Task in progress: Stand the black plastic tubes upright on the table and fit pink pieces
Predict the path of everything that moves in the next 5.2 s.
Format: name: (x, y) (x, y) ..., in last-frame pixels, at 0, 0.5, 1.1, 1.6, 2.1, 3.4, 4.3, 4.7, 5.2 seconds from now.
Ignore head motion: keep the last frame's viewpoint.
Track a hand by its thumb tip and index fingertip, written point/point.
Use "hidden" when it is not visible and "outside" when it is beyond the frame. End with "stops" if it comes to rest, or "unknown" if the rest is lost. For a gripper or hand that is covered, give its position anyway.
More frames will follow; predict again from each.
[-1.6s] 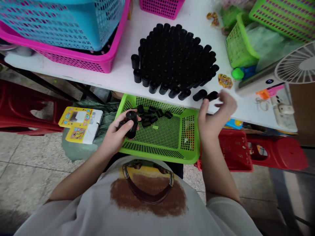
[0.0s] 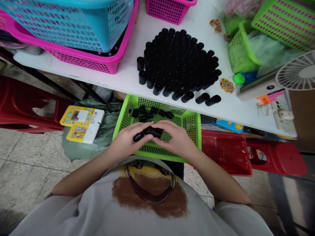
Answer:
black plastic tube: (156, 132) (203, 100) (196, 99) (196, 99) (196, 99) hidden hidden hidden hidden
black plastic tube: hidden hidden hidden (159, 123) (156, 137) (197, 98) (197, 98) (197, 98) hidden
black plastic tube: hidden hidden hidden hidden hidden (167, 115) (159, 138) (153, 146) (205, 107)
handful of black plastic pieces: (141, 135) (128, 129) (135, 133) (134, 129) (138, 135) (133, 133) (143, 138) (144, 143) (134, 136)
left hand: (152, 137)/(153, 125) (141, 129)/(139, 125) (144, 136)/(140, 129) (144, 132)/(138, 130) (154, 141)/(143, 135) (148, 134)/(137, 130) (146, 144)/(147, 133) (152, 153)/(152, 127) (137, 137)/(141, 123)
right hand: (153, 137)/(148, 128) (195, 102)/(204, 91) (150, 129)/(144, 125) (157, 128)/(150, 119) (155, 141)/(148, 133) (170, 119)/(168, 117) (157, 144)/(155, 135) (152, 152)/(147, 143) (198, 110)/(207, 98)

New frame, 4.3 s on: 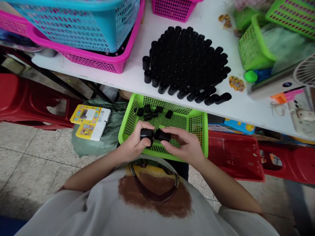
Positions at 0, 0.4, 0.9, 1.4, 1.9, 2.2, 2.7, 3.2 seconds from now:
black plastic tube: (163, 136) (157, 144) (212, 105) (209, 99) (209, 99) (209, 99) (209, 99) hidden
black plastic tube: (169, 114) (169, 114) (169, 114) (169, 114) (167, 114) (155, 131) (153, 133) (213, 97)
handful of black plastic pieces: (147, 136) (148, 141) (139, 134) (138, 131) (142, 136) (136, 131) hidden hidden
left hand: (150, 141)/(151, 131) (156, 151)/(156, 126) (141, 135)/(145, 122) (144, 135)/(145, 125) (151, 144)/(142, 132) (150, 140)/(143, 127) (156, 138)/(157, 126) (139, 87)/(137, 64)
right hand: (161, 142)/(159, 133) (156, 150)/(151, 140) (204, 109)/(214, 96) (178, 113)/(172, 107) (173, 117)/(166, 115) (157, 135)/(153, 123) (153, 137)/(149, 125) (199, 105)/(231, 83)

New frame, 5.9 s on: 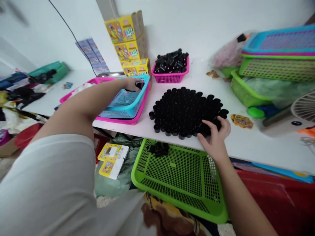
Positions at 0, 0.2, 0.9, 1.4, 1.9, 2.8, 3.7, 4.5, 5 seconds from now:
black plastic tube: hidden hidden hidden (166, 164) (163, 177) (168, 180) (174, 187) (228, 143) (219, 147)
handful of black plastic pieces: (139, 85) (126, 73) (132, 158) (140, 167) (153, 170) (161, 183) (162, 179) (154, 179) (141, 168)
left hand: (143, 86)/(141, 82) (132, 77)/(133, 71) (131, 150)/(141, 142) (141, 156)/(147, 151) (155, 166)/(161, 155) (169, 181)/(172, 161) (162, 175)/(164, 176) (155, 165)/(157, 166) (147, 167)/(143, 158)
right hand: (197, 134)/(202, 122) (197, 132)/(201, 122) (167, 161)/(159, 155) (170, 162)/(163, 158) (165, 177)/(167, 166) (168, 180)/(167, 168) (170, 184)/(175, 176) (220, 141)/(235, 139) (162, 174)/(158, 166)

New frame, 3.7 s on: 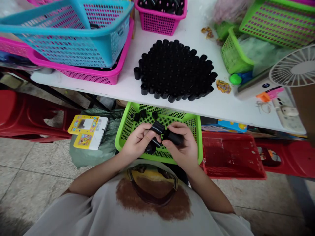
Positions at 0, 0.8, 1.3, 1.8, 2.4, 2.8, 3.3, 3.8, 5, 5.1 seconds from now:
black plastic tube: (174, 138) (212, 103) stops
black plastic tube: hidden hidden (148, 133) (160, 135) (162, 134) (158, 137) (194, 104) (192, 101) stops
black plastic tube: (155, 115) (155, 115) (155, 115) (155, 115) (155, 115) (155, 115) (155, 115) (155, 115) (159, 127) (178, 117)
handful of black plastic pieces: (155, 136) (145, 138) (129, 129) (140, 134) (143, 136) (141, 138) (137, 136) (131, 125) (135, 138) (131, 139)
left hand: (155, 132)/(155, 134) (146, 123)/(148, 126) (136, 127)/(130, 119) (147, 127)/(146, 125) (147, 122)/(140, 123) (150, 131)/(149, 134) (140, 121)/(139, 126) (137, 124)/(131, 119) (145, 143)/(148, 118) (136, 146)/(145, 125)
right hand: (163, 140)/(168, 132) (204, 103)/(216, 101) (147, 138)/(144, 131) (150, 137)/(148, 131) (158, 139)/(158, 126) (154, 142)/(157, 133) (193, 104)/(195, 97) (153, 122)/(153, 113) (157, 129)/(153, 119) (174, 119)/(175, 109)

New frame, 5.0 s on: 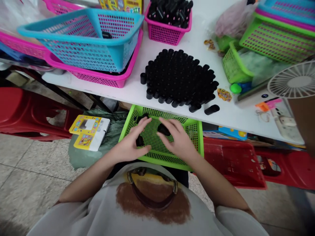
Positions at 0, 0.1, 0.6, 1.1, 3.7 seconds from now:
black plastic tube: (164, 130) (182, 121) (204, 108) stops
black plastic tube: hidden hidden (145, 117) (145, 120) (164, 142)
left hand: (149, 145)/(152, 121) (140, 147)/(149, 128) (139, 134)/(136, 136) (148, 136)/(139, 133) unknown
right hand: (161, 132)/(158, 122) (178, 123)/(179, 114) (203, 111)/(208, 101) (146, 121)/(143, 119) (161, 148)/(155, 143)

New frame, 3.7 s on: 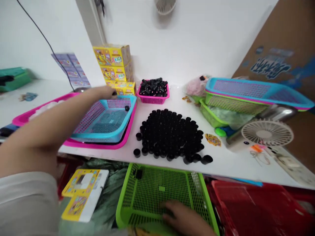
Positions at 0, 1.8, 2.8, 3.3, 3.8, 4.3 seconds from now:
black plastic tube: (166, 212) outside hidden hidden hidden hidden
cluster of black plastic tubes: (170, 134) (170, 134) (169, 136) (167, 136) (167, 136) (165, 138)
right hand: (165, 217)/(158, 206) (160, 220)/(149, 198) (174, 154)/(191, 136) (191, 128)/(186, 122) (170, 111)/(171, 112) (160, 126)/(158, 122)

